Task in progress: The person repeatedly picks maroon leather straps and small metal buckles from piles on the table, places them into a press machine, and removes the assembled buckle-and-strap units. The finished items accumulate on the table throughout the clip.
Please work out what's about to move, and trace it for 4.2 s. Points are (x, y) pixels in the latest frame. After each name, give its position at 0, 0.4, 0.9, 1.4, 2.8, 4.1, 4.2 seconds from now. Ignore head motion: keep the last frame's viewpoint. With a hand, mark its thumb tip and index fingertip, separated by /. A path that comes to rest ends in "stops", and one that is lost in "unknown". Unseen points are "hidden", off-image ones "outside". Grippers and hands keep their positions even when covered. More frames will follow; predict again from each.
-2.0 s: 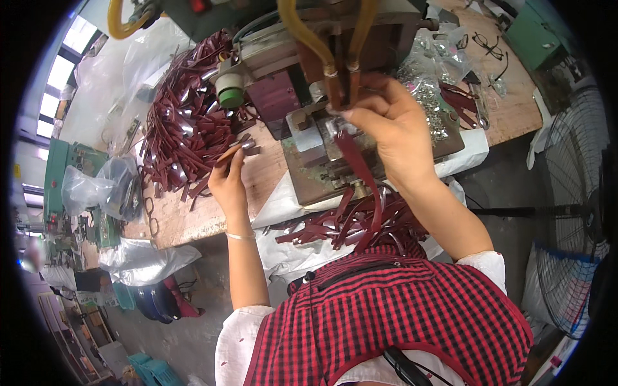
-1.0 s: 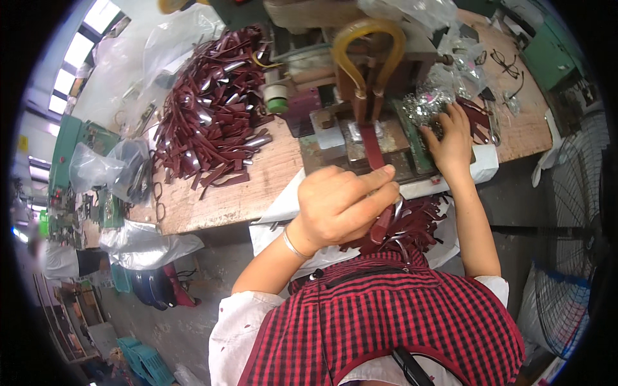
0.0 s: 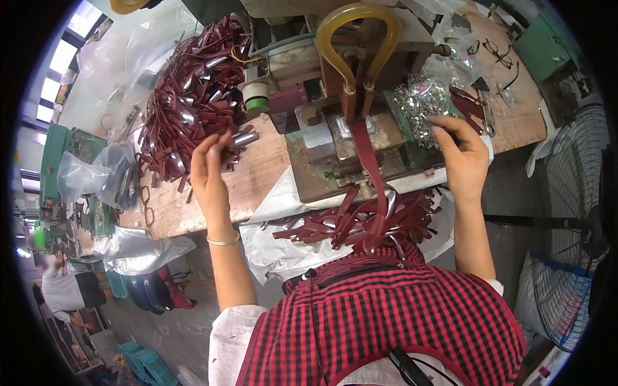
maroon strap: (217, 152) (233, 150) (364, 162) (368, 163) (368, 171) hidden hidden
maroon strap: hidden hidden hidden hidden (234, 144) (370, 168) (371, 173)
left hand: (214, 148)/(215, 138) (232, 142)/(242, 138) (376, 179)/(379, 176) (381, 175)/(385, 173) (223, 132)/(235, 129) (368, 190)/(377, 179) (355, 207)/(361, 195)
right hand: (434, 129)/(433, 119) (365, 114)/(372, 89) (426, 127)/(432, 111) (410, 117)/(413, 104) (370, 112)/(376, 91) (423, 119)/(430, 113) (424, 120)/(430, 115)

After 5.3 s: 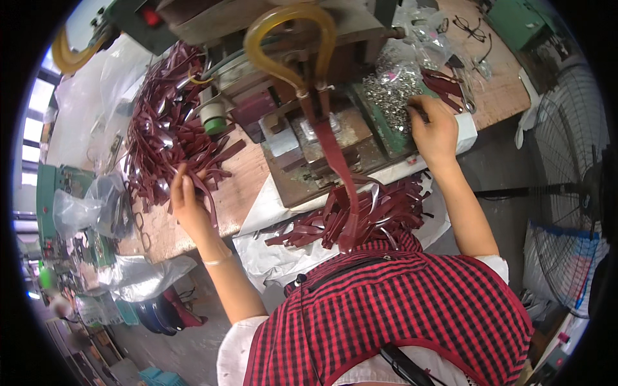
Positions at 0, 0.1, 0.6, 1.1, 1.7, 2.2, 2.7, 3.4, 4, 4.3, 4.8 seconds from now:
maroon strap: (201, 186) (214, 162) (158, 128) (334, 173) (334, 166) (340, 174) (340, 174) hidden hidden hidden hidden
maroon strap: hidden hidden hidden hidden hidden hidden (193, 196) (182, 163) (340, 167) stops
left hand: (188, 176)/(182, 162) (203, 172)/(204, 158) (184, 118)/(172, 107) (341, 176)/(335, 174) (344, 175)/(345, 170) (174, 182)/(169, 190) (197, 186)/(195, 180) (209, 135)/(214, 126) (359, 172)/(357, 164) (344, 192)/(340, 180) (207, 182)/(211, 169)
right hand: (412, 109)/(411, 100) (406, 101)/(404, 92) (317, 119)/(324, 80) (401, 120)/(405, 101) (402, 105)/(406, 100) (396, 103)/(396, 96) (406, 131)/(400, 119) (329, 131)/(330, 84) (401, 103)/(407, 94) (397, 102)/(404, 96) (402, 93)/(403, 87)

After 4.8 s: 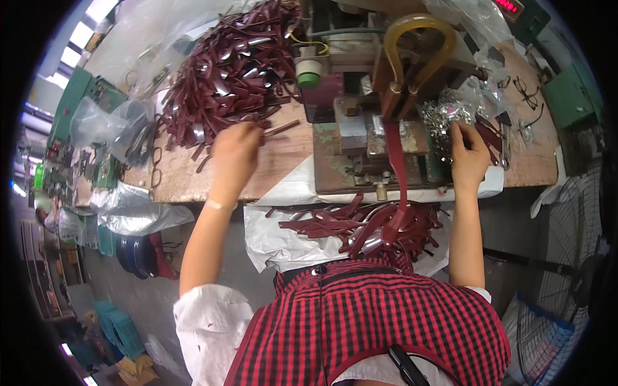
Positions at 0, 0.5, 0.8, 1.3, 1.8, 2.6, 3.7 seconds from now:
maroon strap: hidden (249, 124) (247, 124) (365, 173) (328, 166) (373, 173) hidden
left hand: (247, 141)/(256, 130) (253, 115)/(254, 122) (261, 114)/(266, 111) (395, 183)/(405, 176) (375, 171)/(383, 163) (273, 132)/(272, 126) (400, 187)/(410, 177)
right hand: (456, 129)/(458, 124) (448, 142)/(447, 130) (401, 119)/(405, 103) (436, 132)/(437, 112) (451, 140)/(454, 133) (465, 152)/(466, 144) (445, 141)/(453, 131)

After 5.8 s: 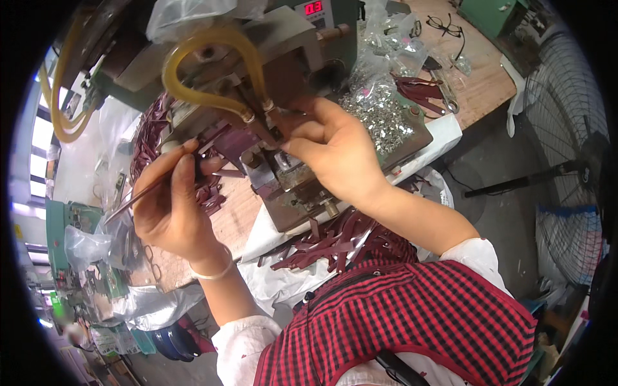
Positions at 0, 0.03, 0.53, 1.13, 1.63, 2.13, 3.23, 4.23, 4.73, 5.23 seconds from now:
maroon strap: (154, 183) (159, 184) (312, 193) (317, 187) (317, 187) (317, 187) hidden hidden hidden hidden
maroon strap: hidden hidden hidden hidden hidden (215, 193) (315, 187) (318, 189) (318, 189) hidden
maroon strap: hidden hidden hidden hidden hidden hidden hidden hidden (223, 192) (281, 204)
left hand: (177, 162)/(175, 147) (174, 168)/(175, 150) (331, 193)/(327, 188) (293, 218)/(285, 209) (201, 156)/(181, 147) (211, 189)/(208, 188) (326, 193)/(324, 191) (208, 211)/(206, 209) (212, 186)/(218, 180) (285, 207)/(281, 205)
right hand: (289, 143)/(287, 106) (290, 146)/(289, 108) (381, 119)/(384, 112) (404, 99)/(401, 93) (381, 104)/(378, 97) (321, 131)/(318, 114) (378, 111)/(379, 106) (388, 112)/(386, 103) (311, 135)/(308, 118) (314, 159)/(305, 121)

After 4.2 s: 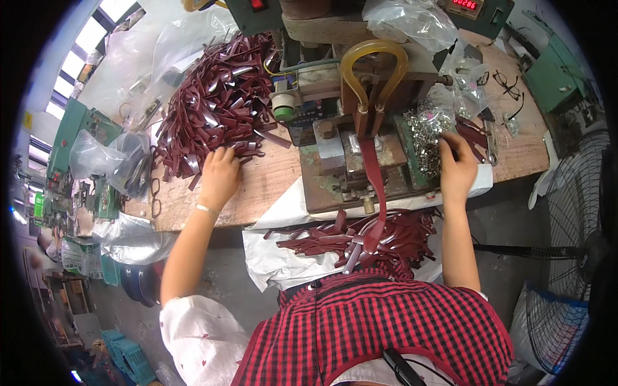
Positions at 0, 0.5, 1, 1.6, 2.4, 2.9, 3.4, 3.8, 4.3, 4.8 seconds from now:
maroon strap: hidden (262, 155) (348, 183) (376, 180) (376, 181) (376, 181) hidden hidden hidden hidden
maroon strap: hidden hidden hidden hidden (235, 169) (256, 158) (375, 185) stops
maroon strap: hidden hidden hidden hidden hidden hidden hidden hidden (272, 137) (221, 171)
left hand: (236, 169)/(235, 166) (254, 145)/(261, 142) (343, 188)/(345, 184) (379, 194)/(380, 190) (239, 160)/(241, 155) (263, 156)/(264, 148) (380, 199)/(378, 191) (385, 195)/(383, 189) (263, 142)/(267, 134) (215, 153)/(212, 139)
right hand: (443, 142)/(444, 134) (382, 134)/(384, 117) (386, 156)/(388, 119) (418, 137)/(419, 124) (470, 170)/(470, 164) (377, 135)/(384, 114) (406, 145)/(405, 121) (430, 146)/(434, 141) (433, 137)/(437, 133) (457, 172)/(457, 162)

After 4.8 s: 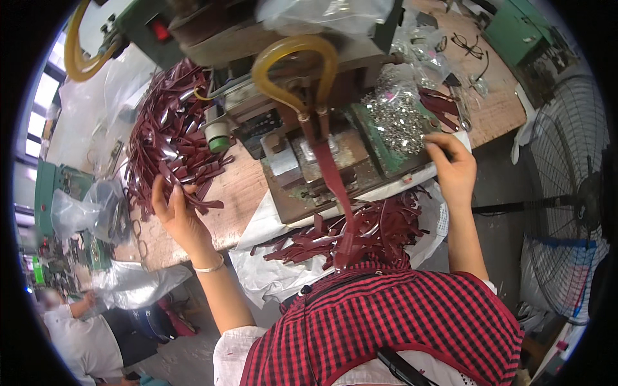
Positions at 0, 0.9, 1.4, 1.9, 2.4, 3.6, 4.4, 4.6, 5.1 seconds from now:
maroon strap: (191, 200) (326, 189) (346, 175) (332, 187) (332, 187) hidden hidden hidden hidden
maroon strap: hidden hidden hidden hidden (195, 193) (334, 187) stops
maroon strap: hidden hidden hidden hidden hidden hidden (190, 209) (199, 220) (216, 180)
left hand: (179, 186)/(173, 172) (334, 207)/(335, 201) (350, 198)/(351, 192) (161, 195)/(156, 203) (205, 193)/(204, 197) (348, 188)/(348, 187) (202, 204)/(191, 208) (199, 208)/(193, 210) (223, 176)/(225, 173)
right hand: (428, 147)/(427, 137) (357, 139)/(351, 108) (396, 119)/(400, 113) (392, 106)/(393, 98) (431, 149)/(429, 135) (388, 128)/(390, 119) (396, 111)/(395, 104) (426, 133)/(425, 125) (327, 133)/(331, 106)

